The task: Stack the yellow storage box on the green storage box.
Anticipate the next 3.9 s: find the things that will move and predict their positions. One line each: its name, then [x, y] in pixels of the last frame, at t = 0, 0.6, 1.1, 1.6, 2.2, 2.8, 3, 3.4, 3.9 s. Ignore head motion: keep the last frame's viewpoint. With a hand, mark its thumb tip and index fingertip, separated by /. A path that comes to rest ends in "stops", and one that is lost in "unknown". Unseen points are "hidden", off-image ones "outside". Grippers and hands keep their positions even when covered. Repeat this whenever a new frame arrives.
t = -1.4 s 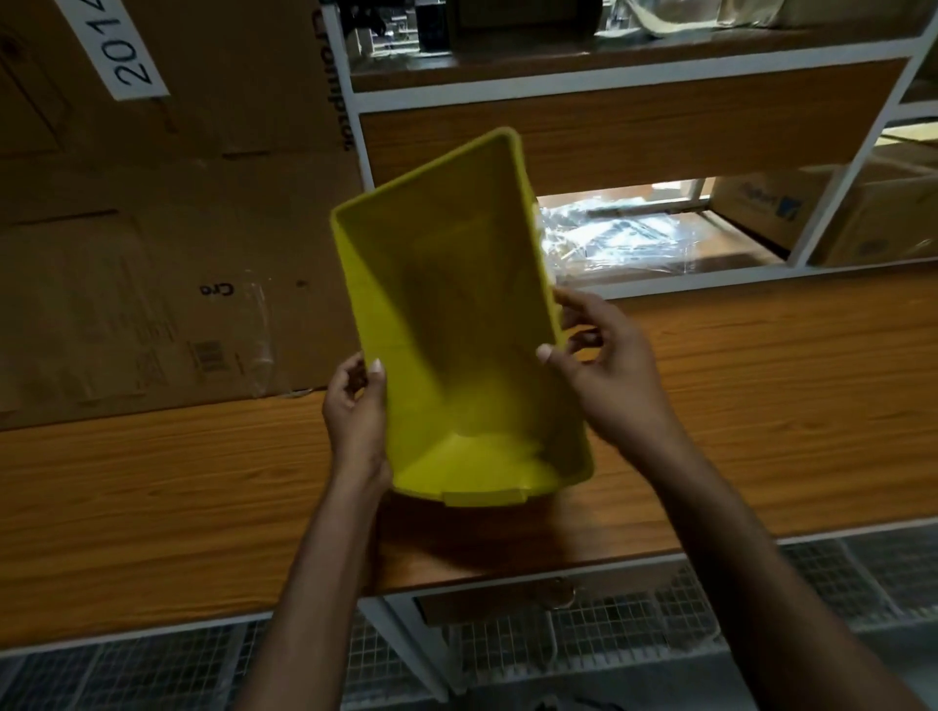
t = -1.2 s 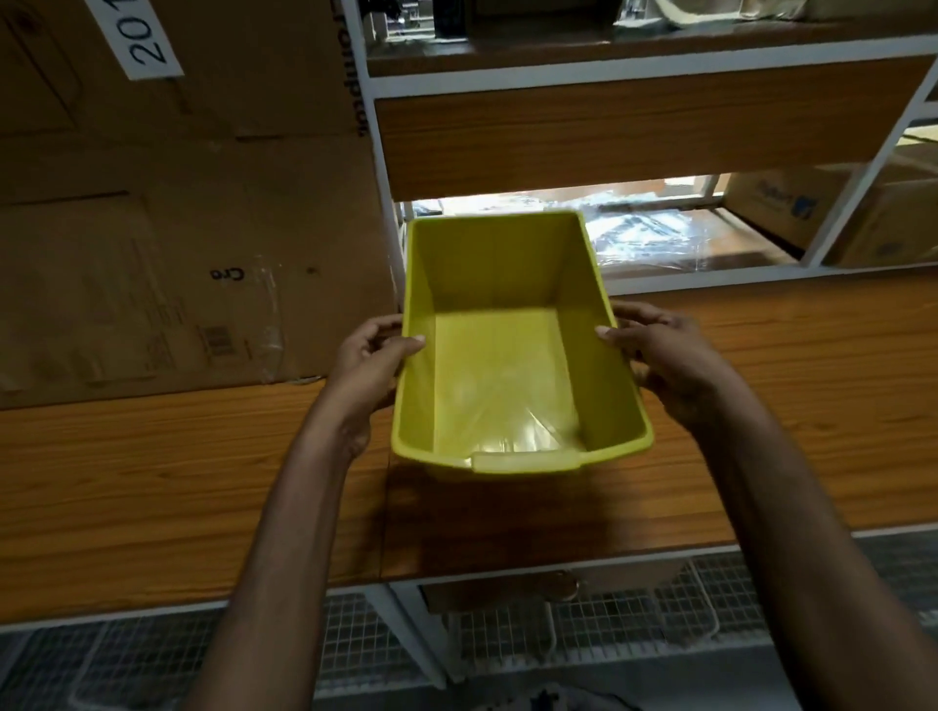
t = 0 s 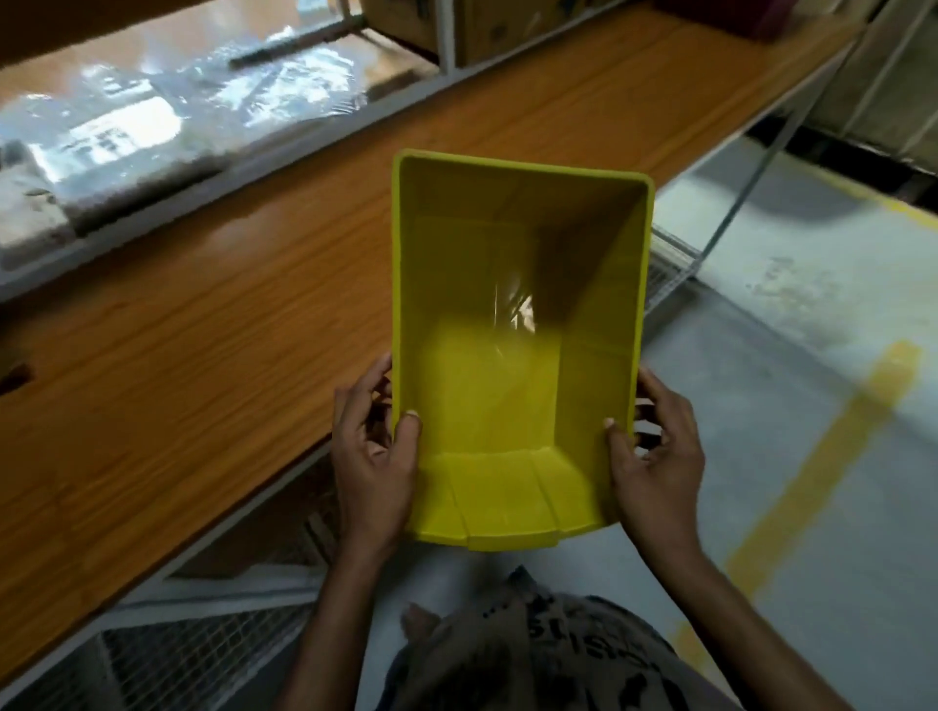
yellow storage box: [513, 349] [787, 456] outside outside outside outside outside outside outside
left hand: [409, 411]/[388, 352] [711, 452]/[708, 415] [870, 331]/[881, 301] outside outside outside/[933, 29] outside outside outside
right hand: [616, 419]/[639, 366] [886, 522]/[878, 483] outside outside outside outside outside outside outside

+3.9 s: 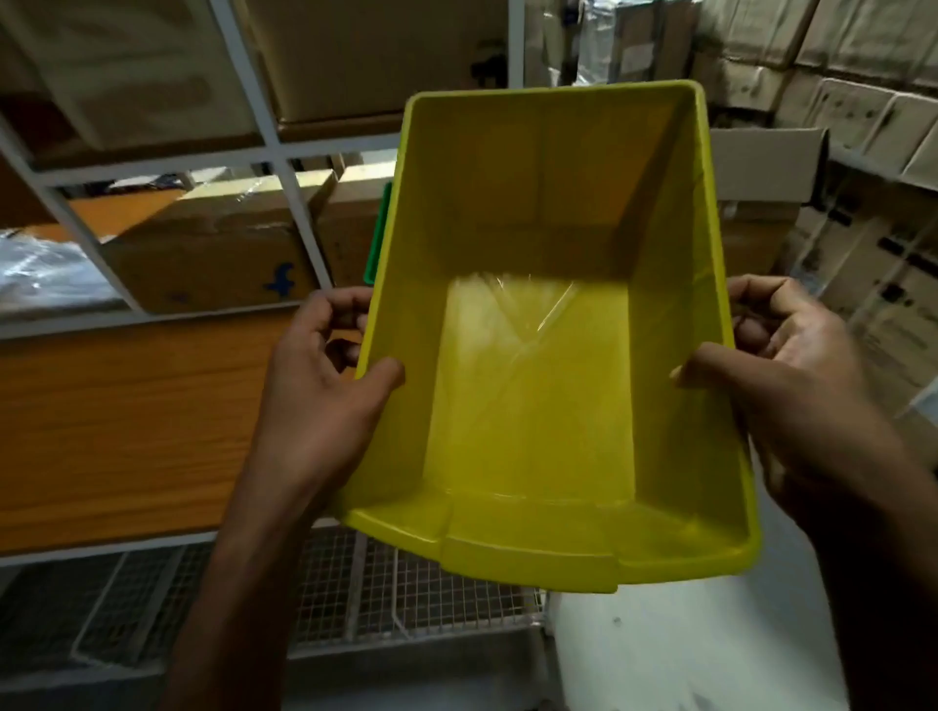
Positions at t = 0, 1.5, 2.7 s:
yellow storage box: [545, 340] [451, 206] [446, 210]
left hand: [394, 351]/[381, 290] [377, 198]/[373, 198] [349, 210]/[353, 215]
right hand: [663, 356]/[692, 288] [521, 201]/[519, 190] [542, 209]/[542, 219]

